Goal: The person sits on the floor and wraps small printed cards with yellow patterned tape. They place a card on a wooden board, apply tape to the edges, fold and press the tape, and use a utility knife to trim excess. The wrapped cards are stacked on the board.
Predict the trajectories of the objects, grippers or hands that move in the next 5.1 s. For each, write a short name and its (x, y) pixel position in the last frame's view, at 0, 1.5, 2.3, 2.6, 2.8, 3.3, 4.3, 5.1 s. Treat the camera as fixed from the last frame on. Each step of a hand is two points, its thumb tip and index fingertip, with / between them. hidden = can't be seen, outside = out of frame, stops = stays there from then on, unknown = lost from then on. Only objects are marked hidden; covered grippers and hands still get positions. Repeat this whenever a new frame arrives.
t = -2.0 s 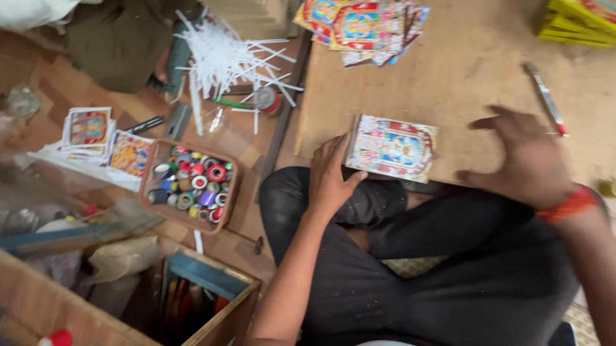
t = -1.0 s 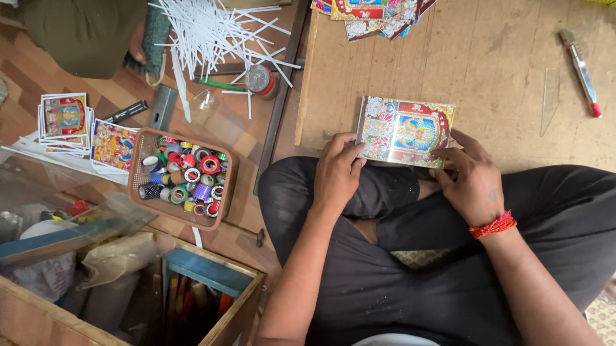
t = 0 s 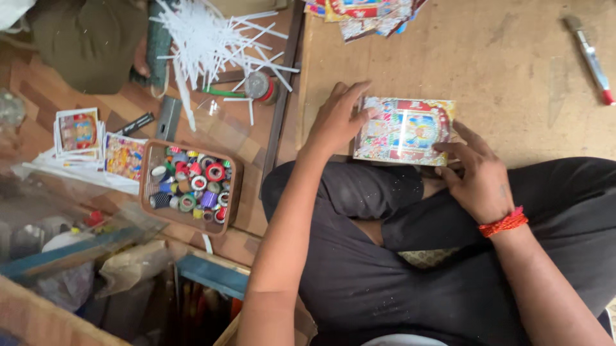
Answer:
glass-covered printed deity card: (404, 131) (397, 132) (386, 131) (400, 134) (395, 132) stops
yellow patterned tape roll: outside outside outside outside outside (575, 226) (466, 236) (410, 207)
left hand: (372, 113)/(367, 82) (371, 96)/(373, 85) (372, 105)/(369, 82) (382, 129)/(378, 101) (420, 170)/(419, 153) (533, 252)/(530, 196) (458, 245)/(443, 230) (382, 191)/(375, 191)
right hand: (440, 171)/(438, 146) (416, 179)/(421, 161) (467, 185)/(480, 160) outside outside (583, 229)/(609, 208) (459, 225)/(482, 233) (413, 216)/(413, 209)

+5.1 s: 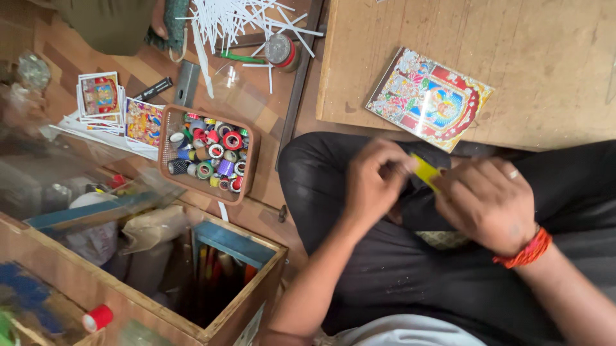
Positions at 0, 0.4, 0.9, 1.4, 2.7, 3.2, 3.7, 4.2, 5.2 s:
glass-covered printed deity card: (429, 99) (429, 99) (429, 99) (429, 99) (433, 103) (429, 101) (433, 103) (435, 101) (434, 113)
yellow patterned tape roll: (441, 180) (457, 172) (457, 165) (456, 166) (455, 159) (460, 159) (458, 160) hidden hidden
left hand: (411, 162)/(403, 161) (365, 111)/(356, 114) (363, 108)/(356, 111) (364, 108)/(355, 114) (369, 106)/(356, 110) (458, 154)/(429, 95) (426, 132)/(393, 81) (382, 106)/(380, 84) (394, 141)/(394, 108)
right hand: (443, 190)/(444, 182) (453, 179)/(454, 167) (455, 176)/(457, 164) (456, 178)/(451, 161) (448, 150)/(451, 134) (470, 146)/(450, 133) (466, 145)/(450, 133) (458, 141)/(450, 130) (460, 154)/(458, 139)

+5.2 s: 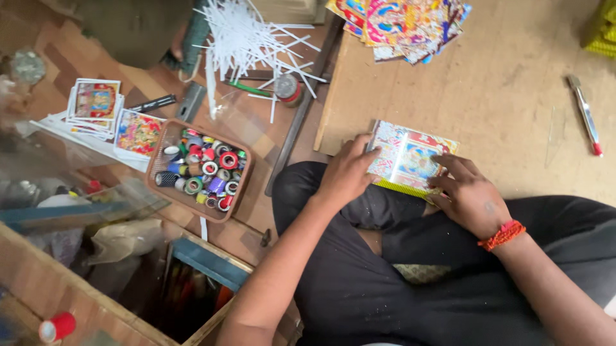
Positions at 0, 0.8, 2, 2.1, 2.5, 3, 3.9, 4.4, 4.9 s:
glass-covered printed deity card: (412, 160) (413, 157) (414, 156) (412, 155) (413, 153) (408, 159) (466, 206) (431, 215) (418, 218)
yellow patterned tape roll: hidden hidden hidden hidden hidden (445, 198) (537, 156) (446, 168) (416, 185)
left hand: (376, 179)/(379, 151) (367, 182)/(381, 152) (357, 170)/(366, 158) (356, 166)/(371, 157) (364, 165)/(372, 153) (400, 140)/(406, 128) unknown
right hand: (431, 197)/(430, 183) (403, 191)/(402, 163) (395, 185)/(373, 143) (410, 195)/(375, 153) (393, 218)/(382, 181) (421, 178)/(403, 175) (484, 205)/(500, 203) (442, 217)/(457, 205) (430, 226)/(442, 215)

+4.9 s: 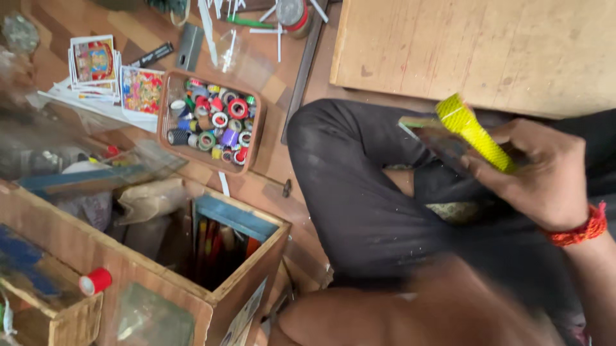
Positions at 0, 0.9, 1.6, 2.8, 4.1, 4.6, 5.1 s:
glass-covered printed deity card: (457, 149) (445, 163) (462, 159) (450, 159) (463, 175) (477, 147) (465, 120)
yellow patterned tape roll: (453, 111) (379, 130) (378, 127) (358, 126) (384, 134) (372, 98) (441, 32)
right hand: (472, 156)/(488, 142) (457, 169)/(466, 154) (458, 164)/(475, 129) (499, 174)/(502, 155) (545, 200)/(590, 215) (490, 171)/(540, 117) (460, 139)/(474, 122)

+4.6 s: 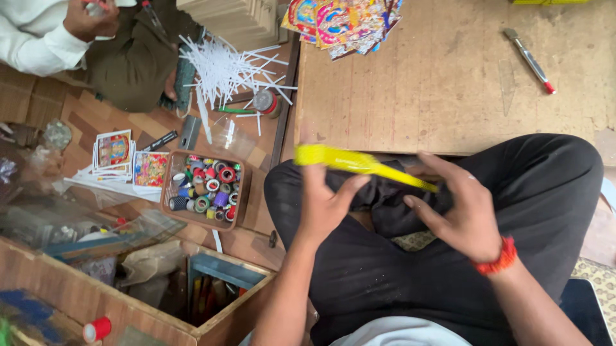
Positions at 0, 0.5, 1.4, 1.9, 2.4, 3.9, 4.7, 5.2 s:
glass-covered printed deity card: (390, 181) (397, 165) (404, 167) (408, 167) (406, 171) (404, 182) (400, 190) (399, 193)
yellow patterned tape roll: (310, 155) (358, 107) (360, 123) (365, 121) (365, 119) (348, 147) (348, 159) (347, 163)
clear triangular glass shard: (507, 86) (507, 86) (507, 86) (507, 86) (507, 86) hidden (423, 147) (428, 155)
left hand: (365, 178)/(308, 131) (378, 120)/(362, 85) (382, 132)/(370, 108) (390, 131)/(379, 112) (381, 130)/(369, 99) (396, 167)/(347, 123) (392, 177)/(349, 133) (391, 180)/(348, 135)
right hand: (410, 199)/(424, 155) (404, 181)/(411, 166) (420, 177)/(424, 160) (450, 170)/(446, 144) (391, 147)/(400, 129) (500, 96)/(516, 65) (431, 177)/(429, 157) (427, 173)/(431, 152)

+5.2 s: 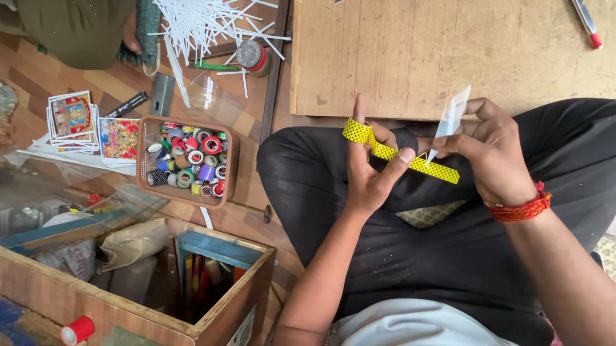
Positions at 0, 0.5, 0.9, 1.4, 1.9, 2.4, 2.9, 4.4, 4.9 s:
yellow patterned tape roll: (356, 132) (356, 133) (357, 131) (356, 128) (354, 121) (353, 122) (345, 131) (354, 142) (363, 149)
clear triangular glass shard: (449, 120) (450, 112) (437, 118) (456, 86) hidden hidden hidden hidden hidden
left hand: (409, 152)/(357, 97) (404, 151)/(358, 100) (407, 151)/(361, 101) (406, 148)/(358, 96) (408, 138)/(356, 90) (408, 139)/(354, 92) (390, 136)/(343, 100) (396, 166)/(346, 113) (414, 169)/(360, 120)
right hand: (445, 141)/(451, 116) (435, 150)/(458, 117) (424, 153)/(448, 129) (456, 102)/(473, 58) (430, 174)/(435, 153) (430, 168)/(431, 148) (429, 170)/(447, 162) (411, 175)/(411, 158) (440, 171)/(452, 162)

